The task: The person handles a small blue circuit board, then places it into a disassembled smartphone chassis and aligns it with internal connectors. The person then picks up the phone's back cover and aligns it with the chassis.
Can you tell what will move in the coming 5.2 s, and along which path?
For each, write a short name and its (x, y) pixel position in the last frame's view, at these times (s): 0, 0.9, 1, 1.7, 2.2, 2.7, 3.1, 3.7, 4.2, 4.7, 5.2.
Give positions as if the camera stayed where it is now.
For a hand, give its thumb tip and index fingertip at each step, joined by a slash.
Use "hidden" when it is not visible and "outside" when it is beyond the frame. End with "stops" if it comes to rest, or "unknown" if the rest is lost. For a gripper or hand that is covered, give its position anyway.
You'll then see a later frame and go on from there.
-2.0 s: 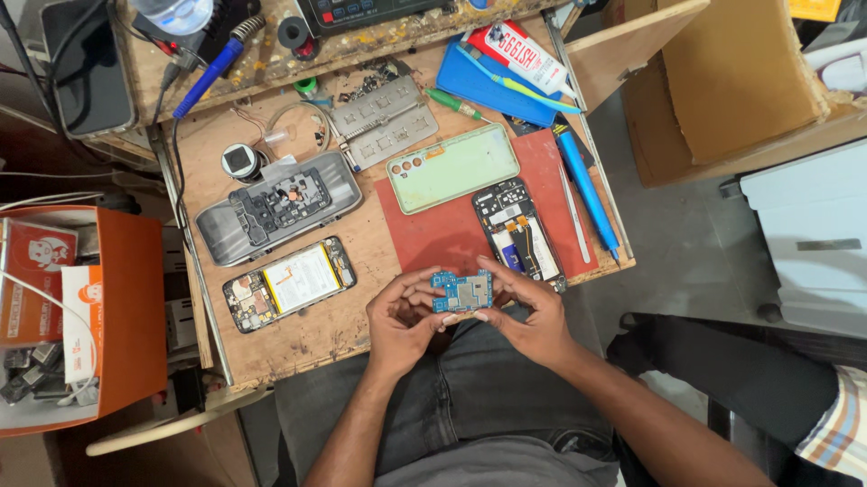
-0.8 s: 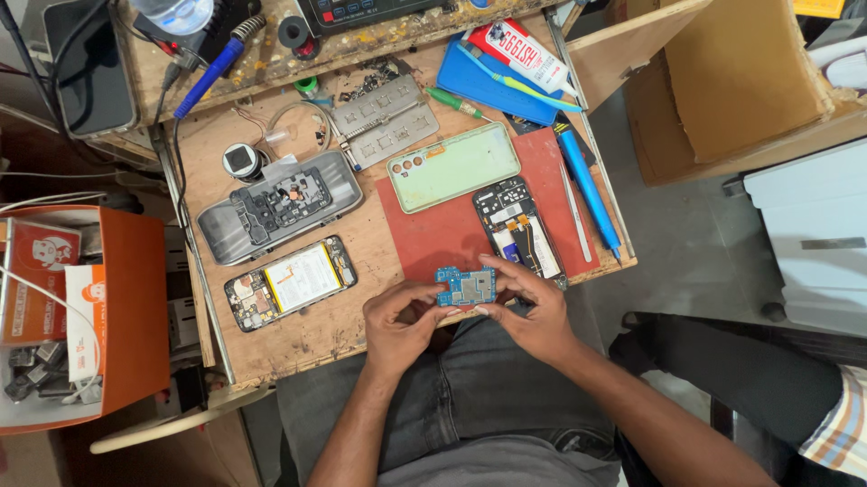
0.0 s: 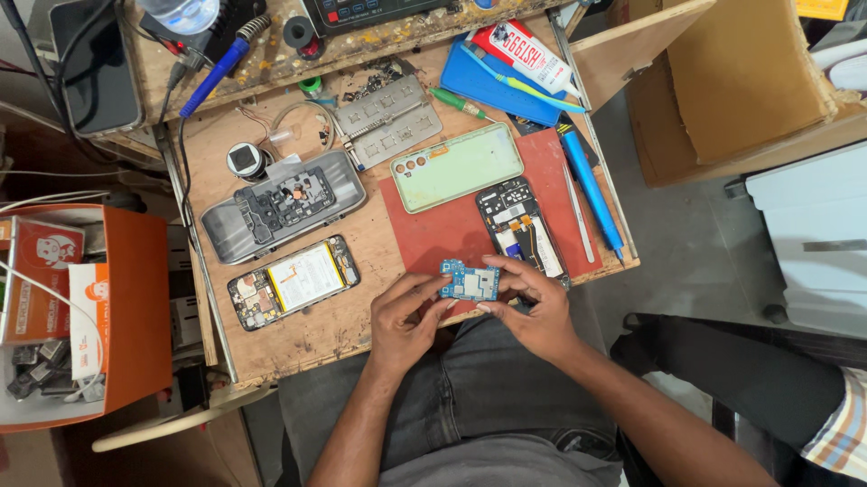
small blue circuit board: (470, 283) (471, 284) (471, 284) (469, 285) (469, 284) (453, 264) (437, 247) (457, 258) (480, 305) (468, 302) (427, 259)
black phone chassis with orange flex cable: (522, 234) (522, 234) (522, 234) (522, 234) (522, 234) (522, 234) (522, 234) (522, 234) (514, 232) (469, 272) (473, 289)
left hand: (448, 302)/(447, 275) (444, 301)/(443, 281) (444, 301)/(441, 282) (438, 301)/(436, 287) (443, 302)/(439, 289) (437, 299)/(426, 277) (489, 316)/(473, 247) (469, 289)/(442, 235) (470, 323)/(443, 289) (468, 324)/(427, 295) (418, 277)/(397, 245)
right hand: (481, 307)/(488, 255) (482, 306)/(491, 257) (484, 307)/(492, 259) (483, 305)/(492, 254) (483, 302)/(490, 254) (493, 290)/(495, 243) (494, 290)/(489, 256) (524, 259)/(530, 226) (510, 278)/(536, 202) (477, 312)/(490, 239) (490, 294)/(506, 231)

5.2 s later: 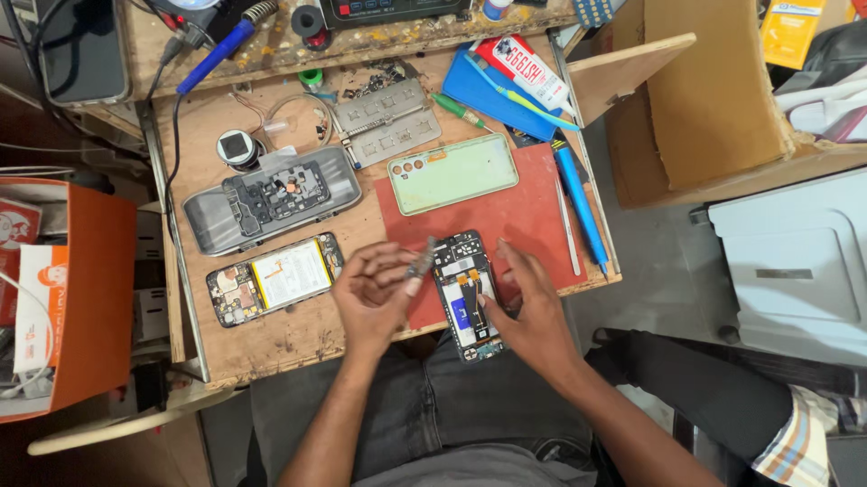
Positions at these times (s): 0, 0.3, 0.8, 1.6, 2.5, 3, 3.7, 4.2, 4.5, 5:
small blue circuit board: (421, 264) (457, 279) (458, 283) (455, 278) (456, 275) (457, 277) (453, 277) (455, 275) (452, 273) (465, 284)
left hand: (412, 282)/(393, 248) (456, 297)/(435, 257) (462, 300)/(439, 254) (459, 295)/(438, 250) (458, 293)/(440, 250) (459, 294)/(440, 250) (456, 292)/(439, 248) (458, 291)/(440, 250) (457, 289)/(441, 250) (471, 300)/(449, 258)
right hand: (483, 302)/(503, 241) (492, 299)/(503, 244) (493, 310)/(502, 277) (508, 320)/(508, 322) (510, 287)/(507, 283) (487, 291)/(484, 257) (507, 285)/(509, 251) (485, 309)/(483, 322) (497, 334)/(506, 363) (489, 291)/(482, 265)

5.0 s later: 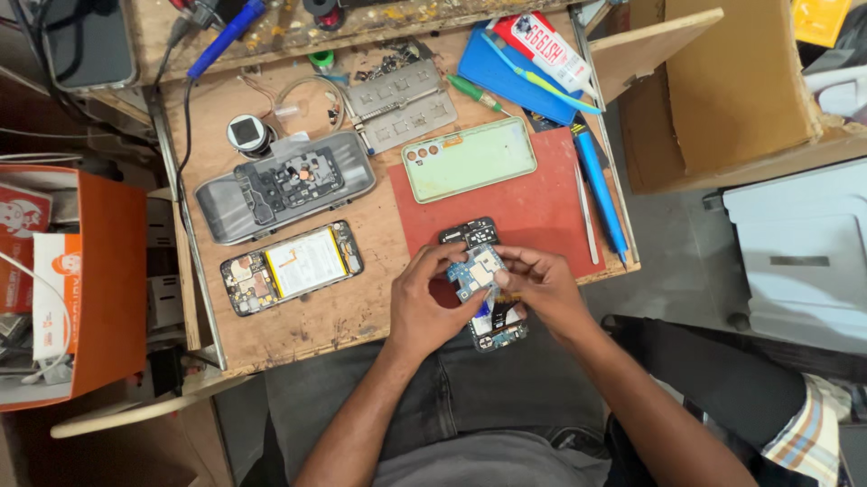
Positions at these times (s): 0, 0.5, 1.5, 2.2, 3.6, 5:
small blue circuit board: (475, 271) (493, 236) (474, 241) (471, 238) (480, 247) (438, 240)
black phone chassis with orange flex cable: (485, 285) (487, 279) (486, 279) (485, 276) (487, 276) (455, 280)
left hand: (484, 288)/(462, 244) (478, 297)/(461, 227) (476, 292)/(437, 225) (476, 288)/(438, 223) (475, 285)/(448, 226) (427, 257)/(440, 256)
right hand: (500, 278)/(493, 252) (508, 245)/(514, 219) (489, 231)/(492, 218) (478, 234)/(498, 220) (484, 241)/(496, 217) (470, 308)/(478, 226)

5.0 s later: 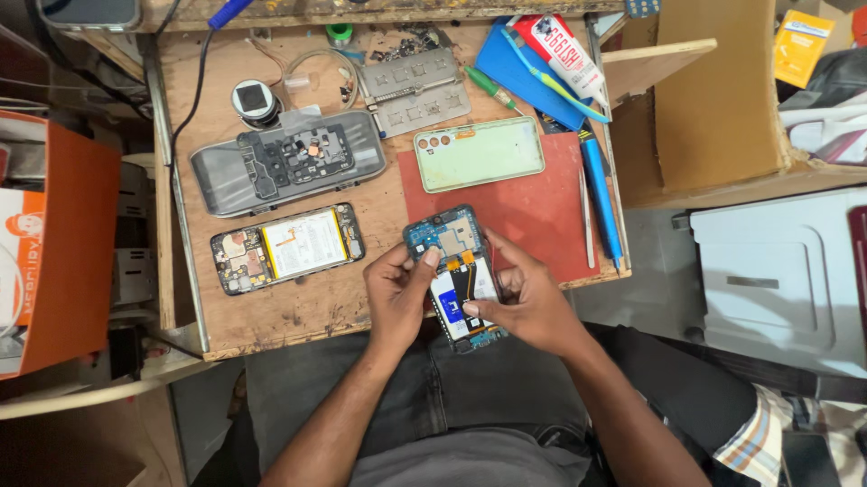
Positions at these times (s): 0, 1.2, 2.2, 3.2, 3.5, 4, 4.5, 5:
small blue circuit board: (443, 237) (470, 251) (461, 256) (474, 251) (481, 251) (475, 255) (474, 255) (442, 236)
black phone chassis with orange flex cable: (457, 279) (473, 286) (461, 289) (473, 287) (480, 287) (475, 288) (473, 288) (453, 280)
left hand: (431, 253)/(444, 253) (478, 288)/(471, 258) (473, 279)/(463, 259) (473, 282)/(468, 242) (475, 281)/(471, 243) (468, 277)/(461, 241) (466, 277)/(461, 243) (447, 257)/(438, 230)
right hand: (469, 308)/(482, 227) (493, 269)/(493, 251) (483, 276)/(483, 255) (484, 272)/(489, 251) (485, 271)/(489, 250) (480, 272)/(482, 257) (478, 273)/(480, 260) (528, 241)/(511, 247)

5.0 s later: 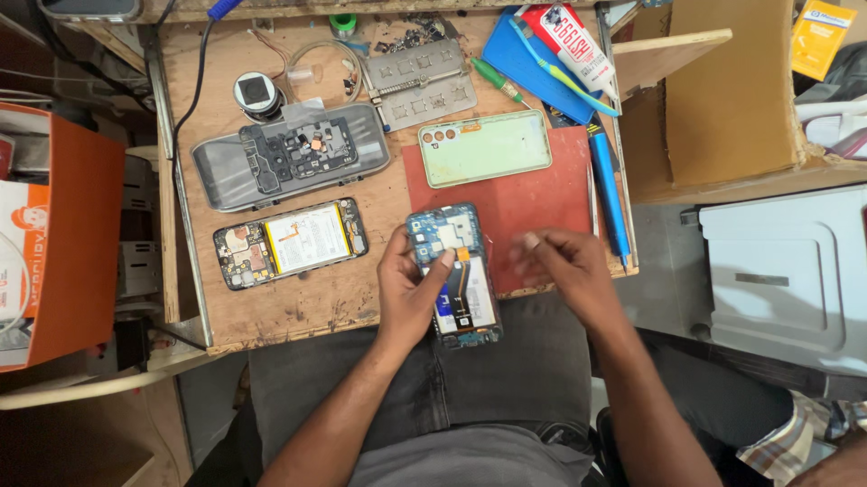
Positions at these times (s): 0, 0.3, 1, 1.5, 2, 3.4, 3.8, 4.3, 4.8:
small blue circuit board: (444, 231) (426, 228) (442, 235) (450, 244) (449, 251) (438, 252) (443, 254) (447, 261) (452, 268)
black phone chassis with orange flex cable: (455, 276) (438, 271) (448, 278) (451, 282) (451, 286) (443, 286) (450, 289) (456, 292) (458, 293)
left hand: (450, 253)/(440, 225) (432, 244)/(421, 222) (446, 252)/(437, 226) (456, 258)/(445, 236) (467, 263)/(447, 248) (459, 260)/(439, 249) (462, 264)/(438, 250) (469, 269)/(440, 271) (474, 273)/(443, 273)
right hand: (532, 237)/(515, 243) (489, 287)/(477, 282) (485, 274)/(478, 265) (489, 268)/(484, 253) (485, 271)/(482, 262) (481, 274)/(479, 256) (486, 268)/(486, 254) stops

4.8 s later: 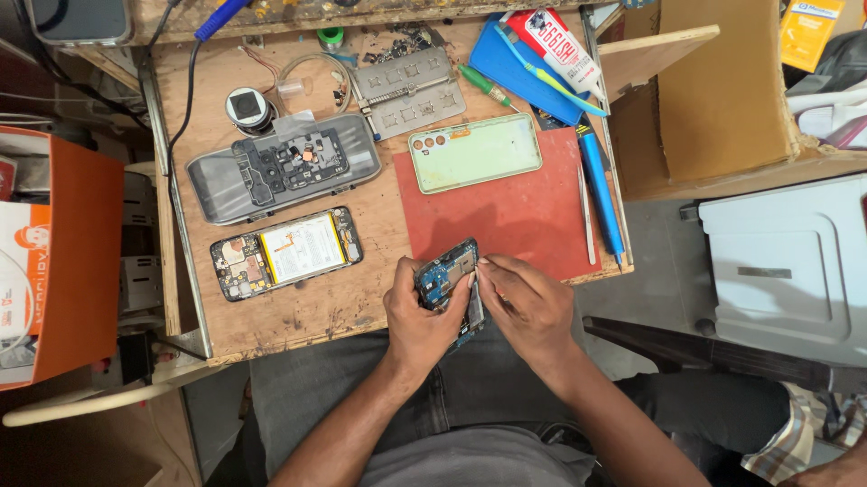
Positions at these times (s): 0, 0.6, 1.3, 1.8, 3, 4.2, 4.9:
small blue circuit board: (446, 272) (440, 271) (434, 274) (436, 275) (435, 278) (415, 258) (410, 259)
black phone chassis with orange flex cable: (452, 296) (448, 294) (444, 296) (445, 296) (446, 302) (438, 299) (430, 293)
left hand: (468, 276)/(437, 277) (464, 275)/(431, 278) (461, 275)/(429, 270) (462, 274)/(430, 269) (461, 277)/(428, 271) (439, 262)/(416, 254) (435, 260)/(407, 246)
right hand: (480, 271)/(484, 260) (484, 268)/(483, 257) (477, 277)/(477, 265) (478, 280)/(477, 268) (477, 280)/(475, 271) (494, 271)/(489, 240) (468, 299)/(462, 261)

